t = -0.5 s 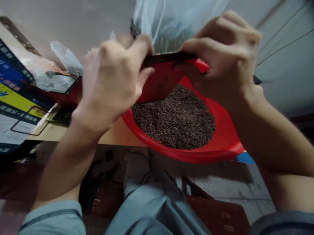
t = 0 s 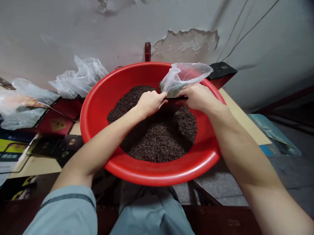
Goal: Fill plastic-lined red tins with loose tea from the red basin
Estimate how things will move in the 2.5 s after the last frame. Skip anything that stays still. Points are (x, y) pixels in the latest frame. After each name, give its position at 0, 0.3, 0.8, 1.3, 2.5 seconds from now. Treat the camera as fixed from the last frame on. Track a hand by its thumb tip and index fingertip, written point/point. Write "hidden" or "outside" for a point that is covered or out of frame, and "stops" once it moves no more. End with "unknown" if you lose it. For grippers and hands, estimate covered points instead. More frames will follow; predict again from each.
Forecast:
clear plastic liner bag: (182, 77) (188, 75) (180, 80) (179, 83) (170, 93)
left hand: (163, 100)/(161, 97) (172, 82)/(170, 82) (161, 88)/(167, 80) (159, 91)/(166, 82) (155, 106)/(157, 96)

